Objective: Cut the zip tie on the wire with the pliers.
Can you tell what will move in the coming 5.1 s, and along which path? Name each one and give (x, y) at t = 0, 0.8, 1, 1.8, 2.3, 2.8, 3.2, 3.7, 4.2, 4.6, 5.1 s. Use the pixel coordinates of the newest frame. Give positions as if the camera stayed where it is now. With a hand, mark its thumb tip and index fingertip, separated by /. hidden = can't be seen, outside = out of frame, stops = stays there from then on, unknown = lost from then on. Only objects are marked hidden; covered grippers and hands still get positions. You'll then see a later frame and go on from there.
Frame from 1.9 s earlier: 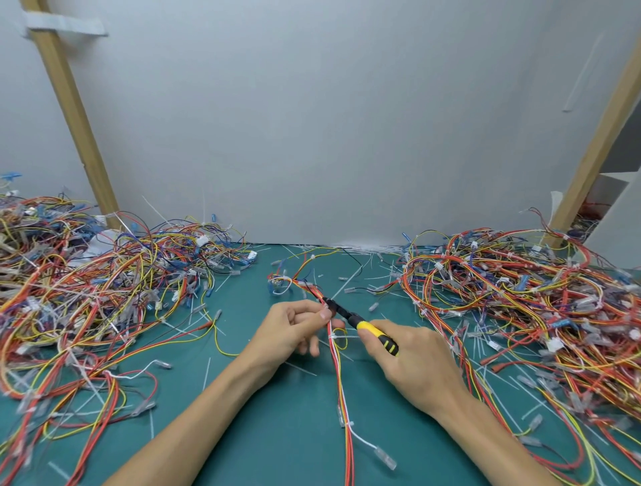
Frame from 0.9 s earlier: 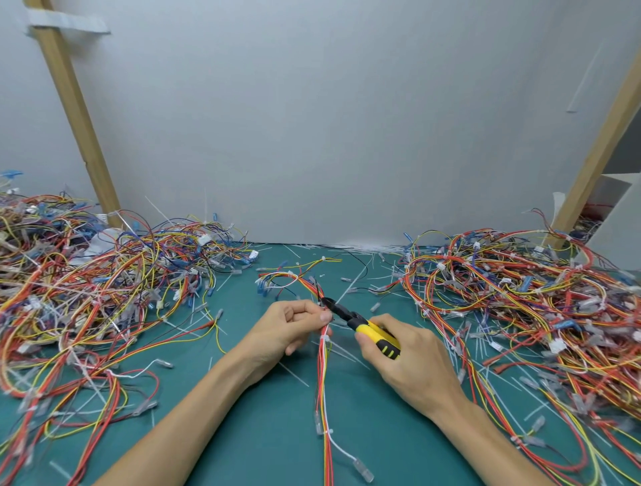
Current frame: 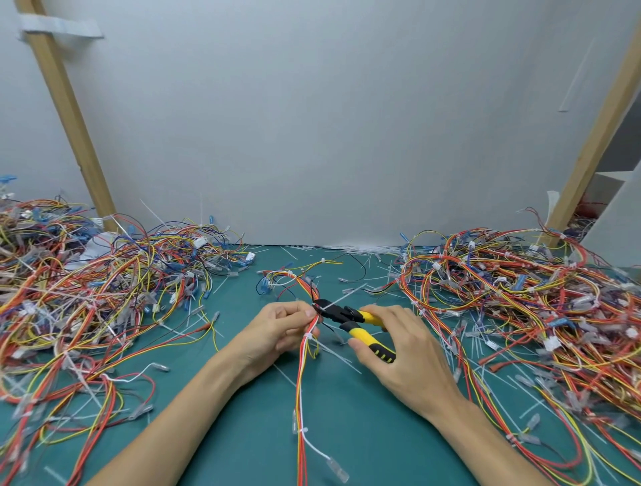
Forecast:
yellow and black cutting pliers: (359, 325) (362, 330) (362, 331) (363, 331) (364, 332) (370, 324) (402, 308) (416, 307) (420, 305) (417, 309) (423, 310)
red and yellow wire harness: (306, 336) (316, 340) (317, 342) (318, 343) (319, 344) (319, 341) (327, 342) (333, 348) stops
left hand: (316, 314)/(311, 326) (321, 314)/(322, 325) (319, 314)/(322, 326) (323, 314)/(324, 327) (323, 316)/(324, 328) (322, 314)/(327, 325) (329, 312)/(326, 328) (334, 318)/(325, 336) (338, 338)/(335, 342) (337, 337)/(334, 343) (335, 330)/(330, 341)
right hand: (351, 341)/(359, 312) (354, 338)/(373, 343) (352, 338)/(373, 344) (356, 338)/(373, 346) (358, 339)/(373, 348) (365, 330)/(386, 349) (403, 296)/(390, 326) (427, 289)/(395, 318) (432, 290)/(393, 311) (413, 302)/(398, 313) (427, 297)/(417, 325)

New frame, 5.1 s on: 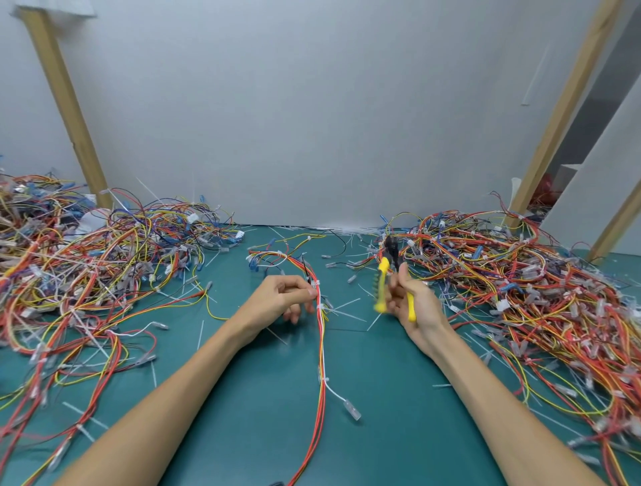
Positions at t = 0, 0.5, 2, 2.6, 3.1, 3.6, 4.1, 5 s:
yellow and black cutting pliers: (395, 276) (383, 273) (386, 277) (384, 284) (351, 297) (362, 295) (364, 294) (362, 301)
red and yellow wire harness: (320, 309) (320, 311) (332, 303) (318, 302) (300, 298) (313, 296) (316, 296) (318, 302)
left hand: (318, 293)/(314, 302) (316, 291)/(313, 302) (331, 284)/(332, 288) (314, 281)/(320, 278) (299, 272)/(316, 276) (313, 280)/(325, 291) (316, 281)/(324, 294) (322, 286)/(315, 310)
right hand: (399, 265)/(389, 288) (391, 268)/(393, 298) (391, 263)/(396, 289) (378, 272)/(375, 293) (351, 317)/(348, 291) (357, 315)/(367, 292) (358, 312)/(369, 292) (358, 318)/(366, 285)

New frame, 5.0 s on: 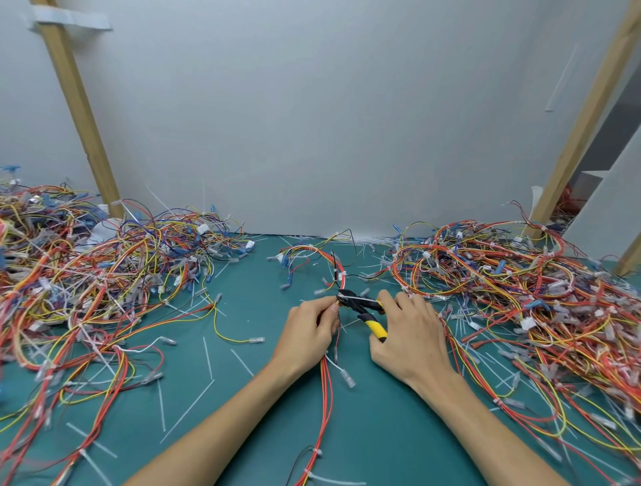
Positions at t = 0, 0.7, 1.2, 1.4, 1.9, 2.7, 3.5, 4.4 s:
red and yellow wire harness: (330, 319) (335, 328) (338, 331) stops
left hand: (334, 301)/(328, 327) (336, 309)/(345, 323) (342, 310)/(347, 324) (343, 310)/(346, 326) (345, 314)/(349, 322) (341, 316)/(343, 321) (342, 316)/(342, 323) (345, 319)/(341, 327)
right hand: (372, 335)/(380, 299) (378, 338)/(381, 323) (385, 334)/(382, 315) (377, 326)/(378, 300) (377, 327)/(382, 322) (370, 324)/(380, 320) (372, 327)/(380, 323) (371, 329)/(381, 327)

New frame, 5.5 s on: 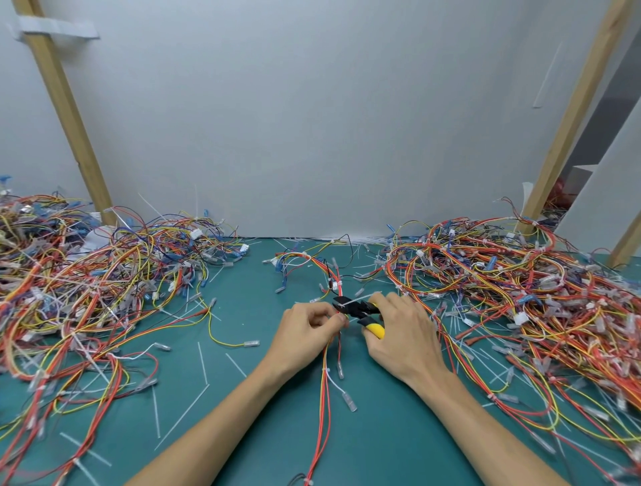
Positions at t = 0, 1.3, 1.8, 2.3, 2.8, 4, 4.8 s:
left hand: (344, 315)/(345, 331) (343, 318)/(345, 333) (338, 311)/(343, 318) (338, 306)/(337, 306) (338, 312)/(337, 316) (338, 309)/(343, 321) (336, 311)/(333, 328)
right hand: (363, 330)/(370, 309) (362, 328)/(377, 325) (367, 327)/(380, 314) (372, 326)/(382, 313) (363, 328)/(376, 312) (366, 328)/(375, 310) (366, 329)/(377, 315)

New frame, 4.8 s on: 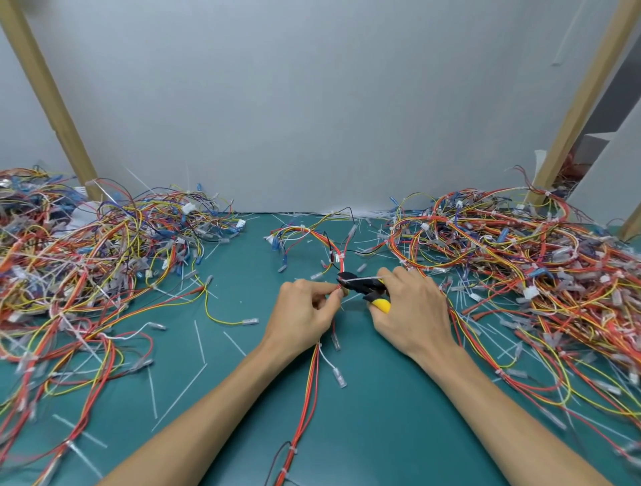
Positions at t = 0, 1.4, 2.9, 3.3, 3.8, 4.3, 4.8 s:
yellow and black cutting pliers: (382, 297) (380, 298) (410, 274) (413, 273) (414, 273) (414, 278) (414, 285)
red and yellow wire harness: (327, 315) (328, 313) (322, 292) (320, 297) (323, 296) (335, 310) (335, 310)
left hand: (338, 287)/(335, 303) (340, 290)/(336, 311) (316, 275)/(310, 248) (320, 285)/(306, 242) (321, 283)/(308, 243) (306, 277)/(313, 271) (306, 312)/(317, 309)
right hand: (369, 305)/(381, 289) (369, 301)/(382, 301) (391, 268)/(381, 261) (396, 267)/(389, 267) (397, 268)/(386, 266) (410, 248)/(388, 293) (412, 258)/(386, 297)

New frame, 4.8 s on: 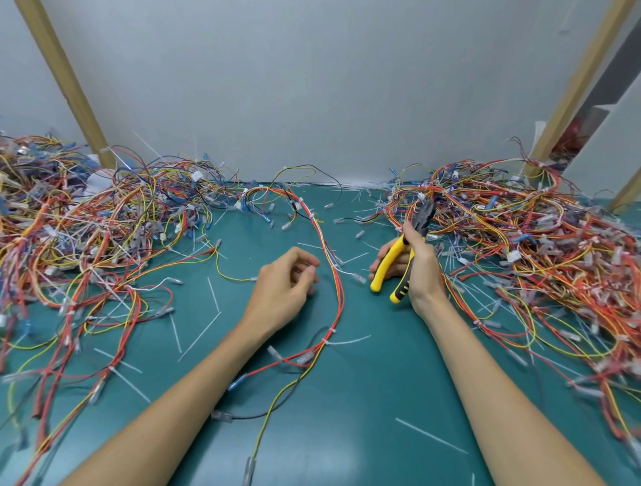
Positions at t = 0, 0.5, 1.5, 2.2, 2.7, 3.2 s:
yellow and black cutting pliers: (406, 248) (412, 246) (417, 245) (398, 251) (384, 260) (393, 253)
red and yellow wire harness: (335, 271) (335, 271) (357, 240) (339, 204) (330, 194) (334, 196)
left hand: (308, 270)/(317, 267) (319, 280)/(328, 281) (331, 283)/(328, 284) (308, 238)/(319, 235) (311, 244)/(320, 231) (319, 243)/(327, 230)
right hand: (404, 223)/(379, 258) (412, 218)/(386, 256) (415, 223)/(385, 247) (370, 254)/(372, 267) (357, 275)/(370, 261) (368, 266)/(381, 260)

